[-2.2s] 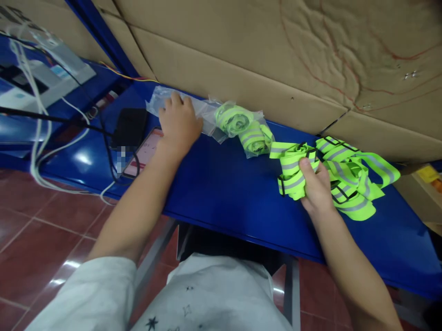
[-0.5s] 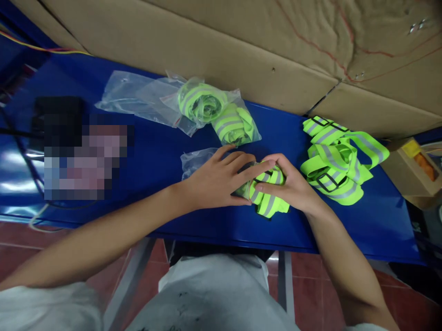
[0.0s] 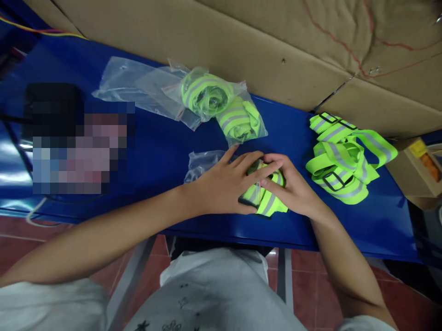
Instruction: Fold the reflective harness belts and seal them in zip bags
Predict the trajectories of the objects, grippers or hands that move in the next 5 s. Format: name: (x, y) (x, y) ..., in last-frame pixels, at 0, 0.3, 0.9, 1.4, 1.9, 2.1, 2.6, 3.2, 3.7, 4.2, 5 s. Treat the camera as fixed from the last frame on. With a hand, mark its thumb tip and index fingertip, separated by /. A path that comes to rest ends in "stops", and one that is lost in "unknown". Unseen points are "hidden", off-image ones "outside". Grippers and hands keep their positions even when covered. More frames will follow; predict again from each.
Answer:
neon green reflective harness belt: (267, 190) (264, 190) (260, 187) (258, 184) (258, 182) (252, 179) (249, 184) (213, 173) (209, 183) (243, 182) (241, 185)
clear zip bag: (211, 169) (208, 169) (206, 167) (205, 167) (202, 162) (202, 162) (200, 166) (201, 173) (202, 181) (243, 182) (241, 184)
left hand: (254, 205)/(276, 164) (251, 205)/(274, 163) (258, 199)/(270, 150) (250, 200)/(273, 154) (256, 194)/(279, 147) (247, 194)/(278, 156) (251, 190)/(273, 151) (250, 193)/(277, 162) (263, 215)/(285, 161) (154, 155)/(104, 113) (119, 152)/(60, 117)
right hand: (260, 182)/(265, 161) (257, 180)/(264, 168) (255, 212)/(249, 169) (258, 198)/(251, 172) (261, 185)/(259, 172) (256, 188)/(246, 179) (240, 206)/(240, 171) (254, 192)/(243, 185) (248, 200)/(242, 188) (272, 166)/(264, 160) (270, 170)/(261, 163)

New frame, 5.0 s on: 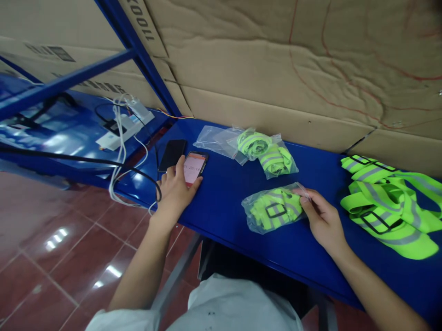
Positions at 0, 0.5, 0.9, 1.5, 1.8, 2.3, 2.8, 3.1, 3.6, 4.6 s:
neon green reflective harness belt: (275, 209) (275, 209) (281, 199) (269, 216) (270, 210) (274, 205) (275, 209) (275, 214) (275, 223) (269, 236)
clear zip bag: (275, 208) (277, 206) (281, 196) (272, 211) (272, 204) (276, 199) (277, 203) (277, 207) (277, 216) (271, 231)
left hand: (199, 176)/(180, 156) (295, 198)/(294, 184) (289, 195)/(293, 180) (292, 197)/(294, 192) (285, 176)/(291, 190) (279, 169)/(290, 178) (280, 172)/(291, 180) (284, 177)/(294, 183) (288, 184)/(298, 192) (293, 201)/(300, 194)
right hand: (301, 198)/(293, 192) (311, 200)/(300, 198) (310, 208)/(307, 186) (305, 208)/(311, 208) (301, 195)/(305, 197) (312, 193)/(316, 197) (310, 195)/(313, 200) (307, 198)/(310, 203) (302, 202)/(304, 206) (290, 204)/(294, 211)

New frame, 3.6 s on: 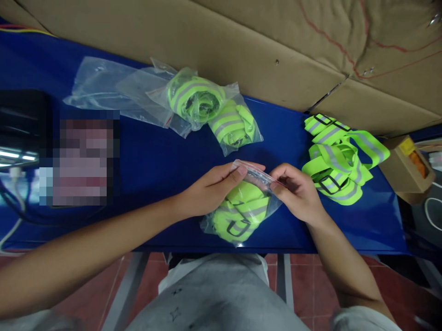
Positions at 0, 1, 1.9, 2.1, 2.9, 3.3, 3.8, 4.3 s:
neon green reflective harness belt: (240, 213) (234, 229) hidden outside (243, 320) outside hidden hidden
clear zip bag: (241, 205) (235, 224) hidden hidden outside outside hidden hidden
left hand: (253, 166)/(264, 170) (260, 187)/(265, 170) (248, 163)/(247, 143) (245, 154)/(242, 144) (235, 150)/(235, 147) (237, 150)/(237, 145) (245, 161)/(252, 130) (260, 85)/(311, 50)
right hand: (269, 182)/(271, 186) (256, 188)/(259, 194) (259, 168)/(253, 173) (256, 163)/(256, 155) (254, 170)/(256, 157) (257, 169)/(262, 156) (261, 166)/(278, 134) (292, 112)/(291, 65)

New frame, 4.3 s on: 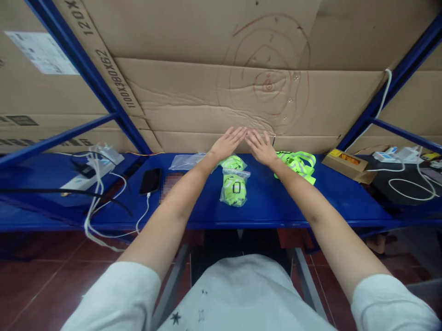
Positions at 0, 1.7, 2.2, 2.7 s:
left hand: (235, 145)/(247, 133) (274, 151)/(277, 148) (269, 159)/(272, 153) (262, 162)/(264, 156)
right hand: (252, 150)/(244, 138) (266, 147)/(269, 140) (263, 151)/(265, 144) (257, 156)/(259, 150)

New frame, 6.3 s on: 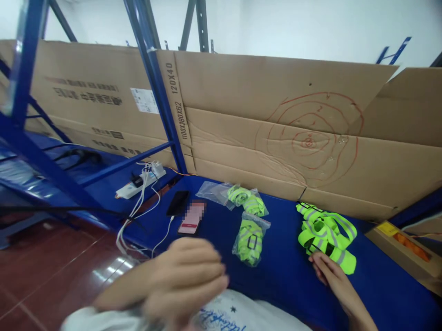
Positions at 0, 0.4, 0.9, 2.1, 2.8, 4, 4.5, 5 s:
neon green reflective harness belt: (250, 242) (251, 241) (247, 224) (243, 235) stops
clear zip bag: (251, 239) (253, 235) (249, 219) (244, 232) stops
neon green reflective harness belt: (319, 218) (319, 218) (318, 215) (291, 184) (270, 204) (274, 225) (269, 223) (264, 215)
right hand: (312, 255)/(308, 259) (329, 251)/(325, 251) (327, 219)/(325, 208) (292, 166)/(288, 166) (271, 196)/(270, 191) (280, 212)/(277, 213) (270, 213)/(274, 205) (290, 207)/(292, 205)

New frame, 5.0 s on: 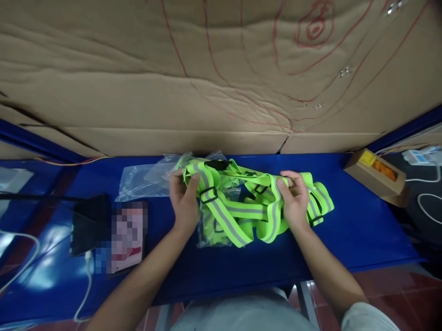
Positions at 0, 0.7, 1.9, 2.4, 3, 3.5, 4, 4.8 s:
neon green reflective harness belt: (242, 202) (253, 217) (254, 220) (253, 220) (256, 216) (257, 222) (254, 221) (259, 245)
right hand: (277, 181)/(279, 175) (246, 207)/(245, 187) (259, 202)/(249, 187) (252, 208)/(244, 191) (263, 203)/(254, 185) (277, 197)/(270, 179) (254, 202)/(247, 191) unknown

